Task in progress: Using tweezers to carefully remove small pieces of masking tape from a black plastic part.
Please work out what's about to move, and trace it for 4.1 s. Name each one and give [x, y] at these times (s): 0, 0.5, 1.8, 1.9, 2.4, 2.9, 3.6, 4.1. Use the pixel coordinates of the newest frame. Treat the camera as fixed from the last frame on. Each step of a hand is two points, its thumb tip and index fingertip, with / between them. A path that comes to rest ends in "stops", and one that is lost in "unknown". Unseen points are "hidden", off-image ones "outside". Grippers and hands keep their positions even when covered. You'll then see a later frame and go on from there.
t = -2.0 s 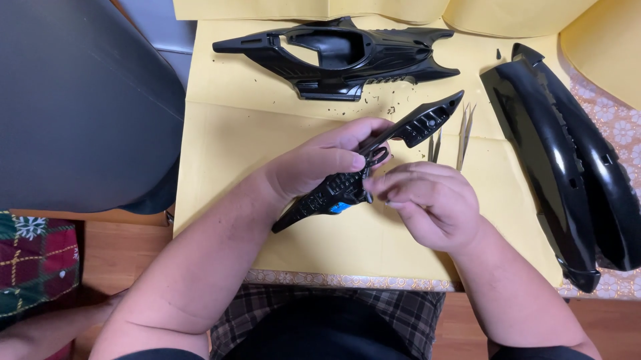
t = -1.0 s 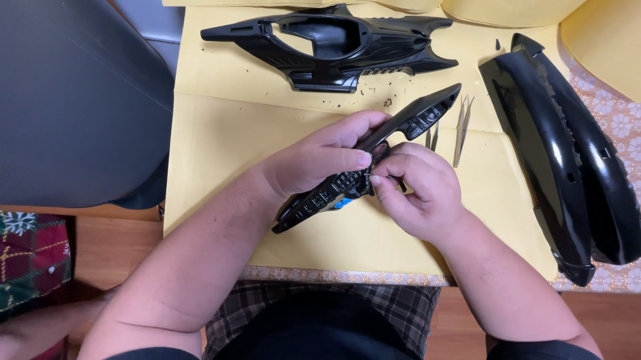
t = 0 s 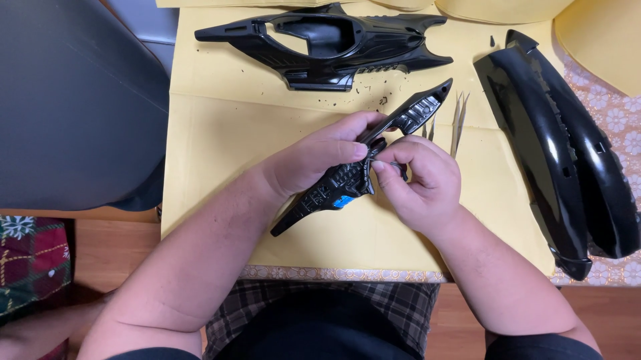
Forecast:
black plastic part with blue details: [361, 164] [360, 166] [358, 158] [357, 159] [359, 160] [361, 162] [360, 163] [347, 134]
small thin metal picking tool: [393, 165] [388, 171] [395, 175] [389, 179] [391, 177] [393, 172] [390, 171] [391, 165]
left hand: [367, 158]/[403, 128] [364, 152]/[399, 126] [361, 149]/[390, 114] [361, 149]/[392, 113] [361, 150]/[393, 115] [365, 153]/[395, 120] [364, 152]/[394, 122] [331, 130]/[378, 109]
right hand: [376, 159]/[379, 162] [369, 167]/[372, 170] [372, 168]/[376, 175] [364, 174]/[370, 179] [368, 174]/[374, 178] [369, 169]/[374, 172] [365, 169]/[368, 170] [380, 168]/[382, 169]

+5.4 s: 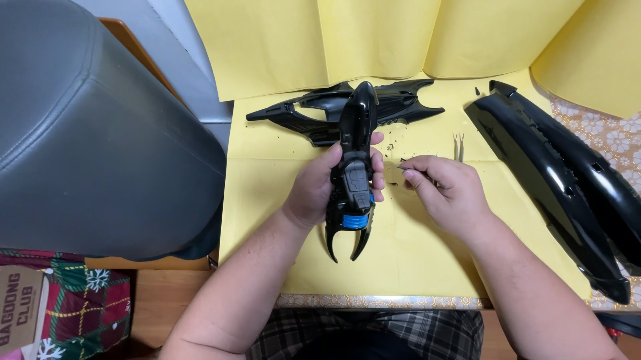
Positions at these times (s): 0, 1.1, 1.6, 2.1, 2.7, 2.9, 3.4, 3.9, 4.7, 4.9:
black plastic part with blue details: [355, 168] [382, 190] stops
small thin metal picking tool: [413, 171] [413, 183] [414, 184] [415, 184] [414, 184] [414, 183] [411, 185] stops
left hand: [340, 147]/[380, 138] [372, 163]/[403, 179] [375, 163]/[402, 180] [375, 163]/[405, 175] [376, 165]/[405, 175] [376, 165]/[405, 173] [375, 167]/[399, 180] [374, 174]/[390, 189] [374, 174]/[395, 188] [371, 175]/[396, 188]
right hand: [407, 172]/[403, 173] [403, 181]/[400, 187] [401, 182]/[401, 189] [400, 183]/[398, 190] stops

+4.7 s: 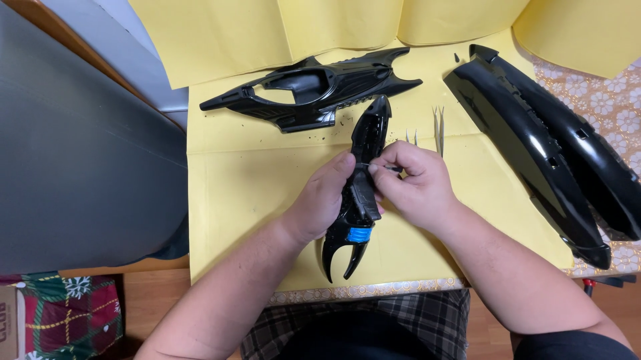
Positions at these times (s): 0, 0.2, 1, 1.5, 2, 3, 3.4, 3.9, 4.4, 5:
black plastic part with blue details: [361, 183] [360, 184] [354, 184] [350, 188] [350, 188] [352, 192] [365, 192] [373, 195] stops
small thin metal picking tool: [388, 168] [387, 168] [389, 182] [390, 174] [377, 176] [384, 174] stops
left hand: [348, 162]/[373, 175] [346, 163]/[374, 175] [343, 159]/[370, 154] [361, 179]/[369, 140] [334, 154]/[370, 148] [332, 153]/[363, 153] [348, 152]/[369, 149] [361, 161]/[377, 150] [359, 166]/[376, 151] [359, 166]/[376, 152]
right hand: [374, 169]/[372, 176] [374, 168]/[373, 174] [380, 179]/[374, 184] [381, 176]/[381, 171] [368, 174]/[366, 175] [367, 192]/[367, 189] [373, 172]/[375, 174] [379, 173]/[380, 177] stops

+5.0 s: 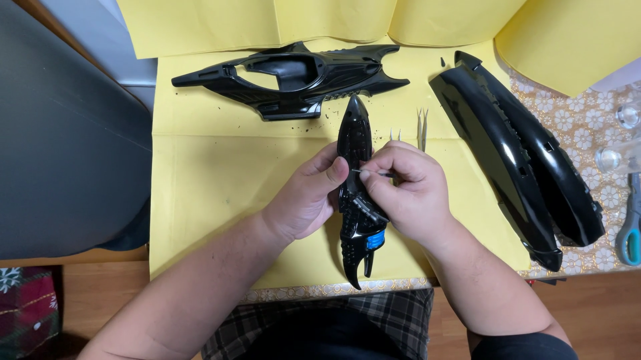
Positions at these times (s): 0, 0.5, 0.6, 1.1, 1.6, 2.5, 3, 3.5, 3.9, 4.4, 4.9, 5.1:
black plastic part with blue details: [355, 192] [354, 191] [353, 193] [353, 193] [354, 192] [355, 188] [337, 176] [333, 178] [324, 181] [307, 167] [293, 161] [302, 153]
small thin metal picking tool: [376, 173] [377, 172] [375, 176] [374, 178] [375, 177] [382, 170] [380, 167] [380, 161] [382, 158] [375, 140] [351, 147] [361, 132]
left hand: [345, 162]/[362, 148] [344, 160]/[361, 148] [345, 161]/[364, 149] [346, 156]/[365, 147] [346, 157]/[366, 150] [340, 152]/[365, 149] [328, 129]/[367, 135] [348, 153]/[356, 136] [342, 154]/[334, 130] [265, 110]/[304, 110] [192, 125]/[263, 113] [205, 117]/[265, 98]
right hand: [363, 173]/[365, 177] [363, 171]/[365, 176] [360, 175]/[362, 180] [357, 179]/[359, 182] [360, 177]/[360, 181] [367, 170]/[368, 169] [370, 165]/[368, 165] [370, 160]/[366, 161] [370, 156]/[367, 159] [379, 146]/[377, 143] [357, 151]/[354, 154] [368, 139]/[368, 142]

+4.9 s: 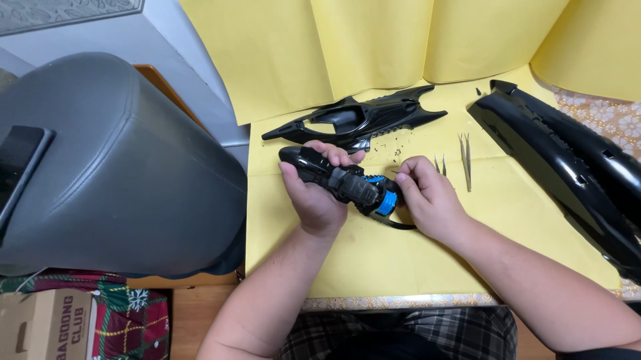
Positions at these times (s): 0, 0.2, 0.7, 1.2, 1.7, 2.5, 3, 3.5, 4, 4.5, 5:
black plastic part with blue details: [349, 184] [356, 177] [410, 181] [420, 200] [412, 187] [394, 165] [394, 167] stops
small thin metal picking tool: [400, 172] [407, 158] [460, 126] [452, 131] [514, 135] [426, 186] [426, 189] [425, 191] [423, 184] [418, 186] [421, 188]
left hand: [276, 163]/[324, 150] [285, 157]/[326, 139] [371, 187]/[368, 164] [391, 204]/[407, 210] [404, 211]/[409, 212] [388, 192]/[400, 188] [388, 194]/[403, 188] [388, 195]/[402, 189] [386, 193]/[404, 187] [392, 195]/[401, 191] [388, 191]/[397, 184]
right hand: [405, 174]/[402, 178] [414, 164]/[414, 167] [465, 131]/[471, 128] [460, 135]/[464, 133] [521, 135]/[518, 141] [417, 184]/[415, 182] [417, 185]/[416, 186] [415, 187]/[413, 190] [417, 183]/[416, 184] [411, 182]/[411, 183] [412, 185]/[412, 186]

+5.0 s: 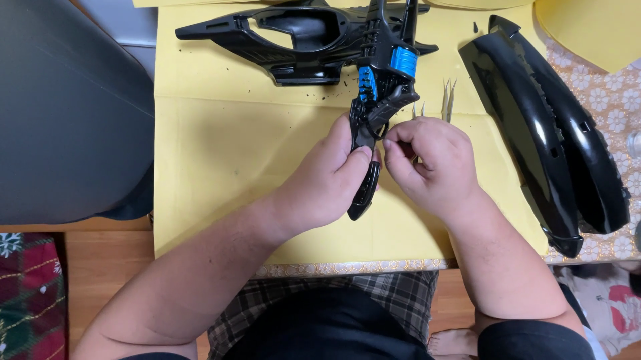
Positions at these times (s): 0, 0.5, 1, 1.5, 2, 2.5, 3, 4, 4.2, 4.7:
black plastic part with blue details: [375, 114] [375, 113] [374, 113] [369, 102] [373, 110] [383, 115] [385, 122] [380, 114] [383, 110] [368, 105]
small thin metal picking tool: [398, 143] [396, 141] [398, 140] [413, 136] [404, 136] [396, 145] [399, 153] [402, 146] [402, 146] [408, 163]
left hand: [358, 143]/[369, 134] [359, 143]/[371, 135] [360, 147]/[373, 140] [357, 142]/[374, 131] [359, 148]/[376, 130] [369, 170]/[392, 136] [364, 178]/[394, 142] [374, 172]/[394, 127] [373, 142]/[403, 118] [349, 132]/[373, 131]
right hand: [387, 138]/[387, 139] [389, 136]/[390, 139] [389, 136]/[390, 139] [407, 141]/[409, 141] [385, 132]/[391, 136] [378, 138]/[384, 142] [380, 143]/[385, 148] [385, 139]/[387, 141] [391, 136]/[386, 134] [402, 155]/[390, 157]

